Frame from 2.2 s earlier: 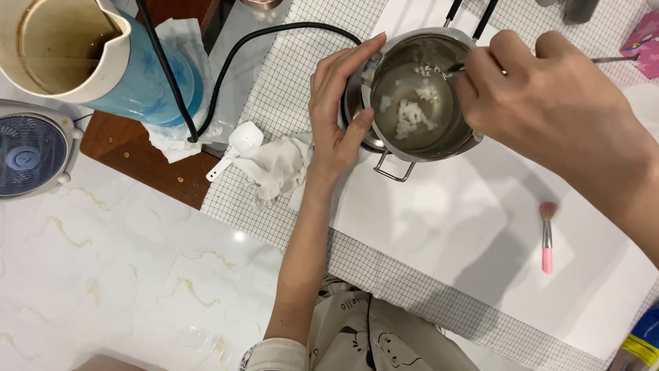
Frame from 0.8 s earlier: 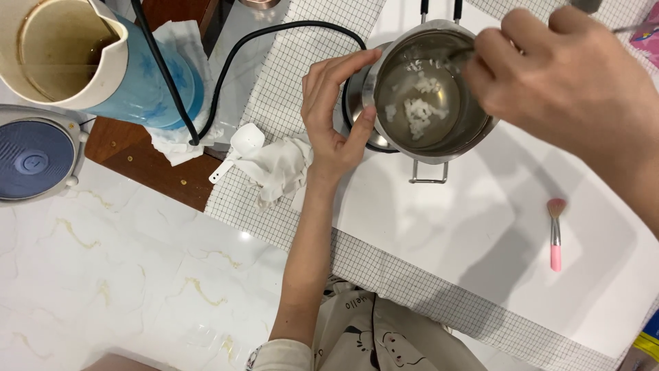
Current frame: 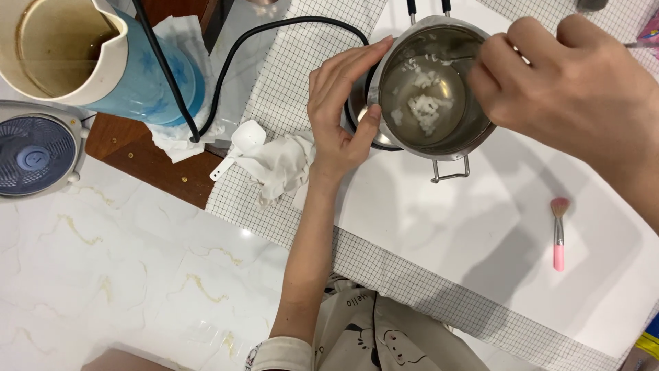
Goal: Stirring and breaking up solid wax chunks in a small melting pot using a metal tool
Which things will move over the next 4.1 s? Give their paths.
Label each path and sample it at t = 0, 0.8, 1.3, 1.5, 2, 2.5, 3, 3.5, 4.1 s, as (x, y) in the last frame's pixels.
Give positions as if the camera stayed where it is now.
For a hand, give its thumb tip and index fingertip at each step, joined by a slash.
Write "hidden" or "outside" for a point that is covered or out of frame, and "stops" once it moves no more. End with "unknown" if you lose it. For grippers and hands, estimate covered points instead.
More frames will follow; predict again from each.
thin metal stirring tool: (525, 57) (533, 42) (531, 43) (541, 41) (534, 45) (541, 48) (549, 47) (543, 48) (544, 44)
right hand: (511, 40)/(517, 79) (520, 13)/(516, 58) (515, 22)/(507, 59) (523, 12)/(518, 63) (518, 28)/(511, 61) (535, 26)/(525, 71) (537, 23)/(530, 65) (513, 18)/(512, 60) (532, 20)/(523, 62)

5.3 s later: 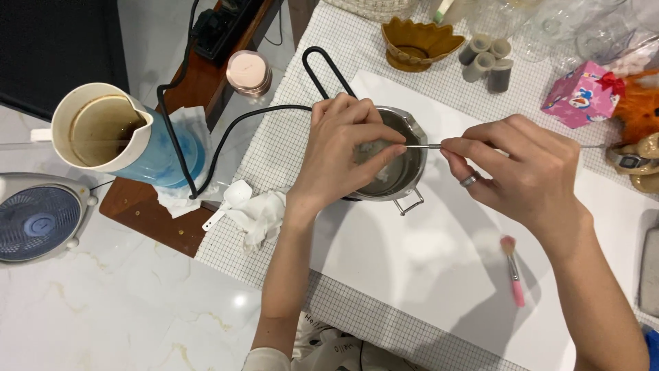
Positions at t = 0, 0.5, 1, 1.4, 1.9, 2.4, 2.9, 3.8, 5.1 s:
thin metal stirring tool: (494, 146) (493, 144) (490, 150) (488, 150) (486, 155) (495, 148) (493, 144) (463, 122) (430, 124)
left hand: (408, 148)/(406, 142) (388, 151)/(389, 141) (389, 148)/(402, 147) (385, 136)/(400, 151) (402, 157)/(394, 155) (384, 144)/(388, 154) (372, 150)/(373, 152) (353, 108)/(298, 64) (360, 124)/(331, 69)
right hand: (449, 137)/(449, 147) (455, 132)/(458, 143) (449, 139)/(453, 150) (474, 135)/(446, 150) (446, 143)/(448, 152) (458, 133)/(461, 144) (458, 128)/(458, 139) (449, 102)/(449, 133) (430, 118)/(435, 151)

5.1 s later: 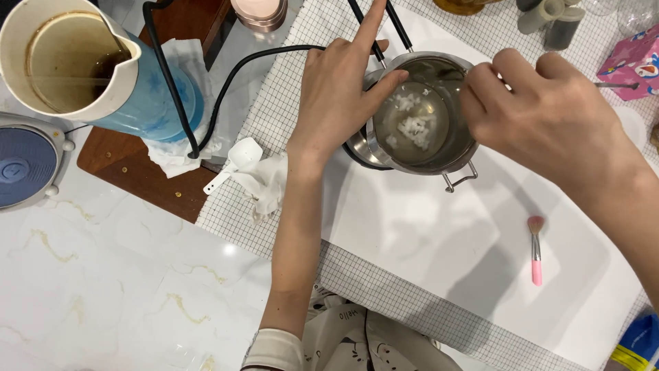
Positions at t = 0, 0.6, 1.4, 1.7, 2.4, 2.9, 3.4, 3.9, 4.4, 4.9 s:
thin metal stirring tool: (506, 79) (514, 92) (511, 76) (499, 81) (504, 72) (511, 82) (516, 85) (519, 85) (514, 74) (527, 93)
left hand: (406, 74)/outside (396, 78)/(396, 16) (397, 87)/(390, 21) (395, 87)/(390, 21) (393, 88)/(391, 22) (394, 90)/(389, 24) (393, 92)/(385, 26) (389, 101)/(386, 44) (383, 108)/(384, 55) (380, 109)/(386, 62)
right hand: (507, 71)/(504, 116) (522, 83)/(511, 125) (498, 57)/(492, 89) (479, 57)/(472, 82) (490, 50)/(483, 82) (499, 62)/(494, 96) (500, 70)/(503, 108) (513, 69)/(511, 109) (500, 56)/(496, 85) (513, 76)/(513, 114)

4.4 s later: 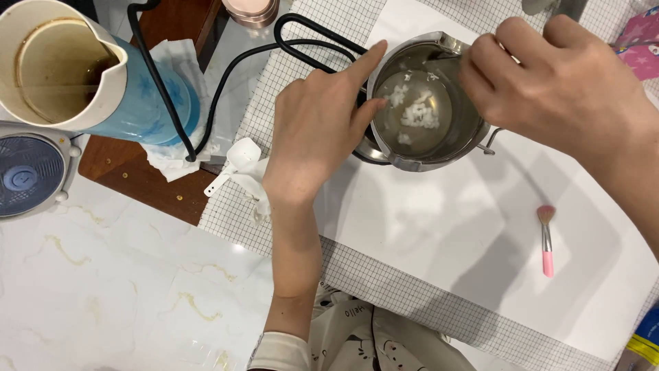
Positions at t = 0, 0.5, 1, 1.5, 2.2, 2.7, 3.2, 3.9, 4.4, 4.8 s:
thin metal stirring tool: (517, 57) (531, 77) (525, 72) (524, 71) (523, 73) (522, 57) (514, 56) (513, 71) (522, 68) (532, 65)
left hand: (379, 99)/(378, 44) (376, 101)/(380, 50) (375, 102)/(381, 51) (375, 104)/(382, 53) (377, 104)/(381, 55) (377, 105)/(381, 55) (377, 105)/(381, 55) (379, 105)/(380, 56) stops
right hand: (501, 38)/(498, 70) (515, 59)/(516, 100) (512, 57)/(516, 98) (514, 55)/(516, 93) (517, 61)/(516, 100) (500, 32)/(500, 74) (487, 33)/(491, 69) (494, 55)/(502, 94) (502, 48)/(503, 86) (522, 43)/(516, 87)

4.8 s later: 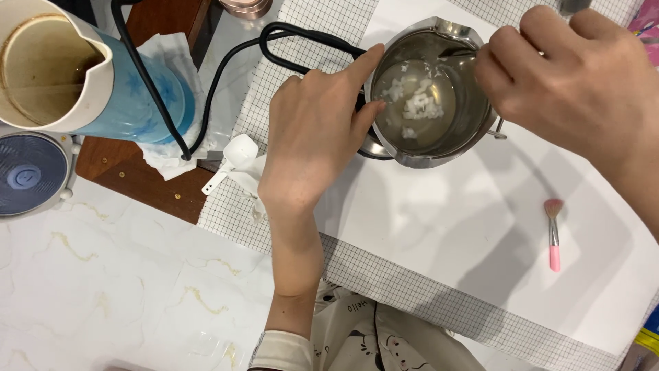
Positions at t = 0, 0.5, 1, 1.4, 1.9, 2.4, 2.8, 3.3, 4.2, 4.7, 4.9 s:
thin metal stirring tool: (540, 53) (520, 53) (536, 66) (530, 36) (523, 30) (530, 46) (518, 47) (509, 41) (497, 39) (518, 52) (510, 44)
left hand: (377, 101)/(376, 51) (391, 66)/(382, 27) (377, 86)/(385, 55) (390, 165)/(369, 59) (354, 132)/(364, 66) (354, 129)/(366, 72) (347, 125)/(368, 72) (341, 124)/(369, 74) (345, 128)/(370, 74) (370, 135)/(366, 77) (376, 135)/(369, 68)
right hand: (529, 29)/(522, 76) (504, 37)/(505, 75) (533, 47)/(527, 96) (498, 9)/(505, 62) (495, 9)/(501, 62) (507, 28)/(513, 71) (498, 32)/(507, 81) (491, 17)/(490, 63) (472, 21)/(480, 62) (504, 31)/(501, 70) (504, 21)/(504, 72)

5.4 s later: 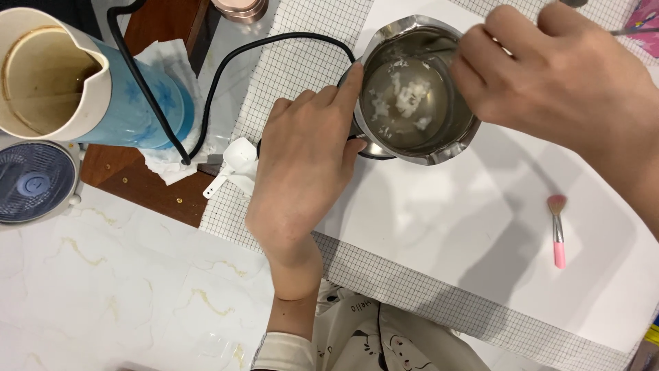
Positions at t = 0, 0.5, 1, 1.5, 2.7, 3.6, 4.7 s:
thin metal stirring tool: (504, 46) (512, 43) (493, 40) (503, 40) (483, 34) (510, 32) (500, 54)
left hand: (358, 140)/(356, 67) (358, 140)/(357, 66) (360, 140)/(358, 66) (358, 139)/(356, 65) (350, 114)/(339, 59) (364, 85)/(362, 40) (363, 84)/(361, 42)
right hand: (490, 28)/(502, 78) (500, 24)/(503, 67) (481, 17)/(490, 64) (490, 22)/(493, 61) (463, 11)/(476, 56) (493, 21)/(505, 66) (489, 44)/(499, 86)

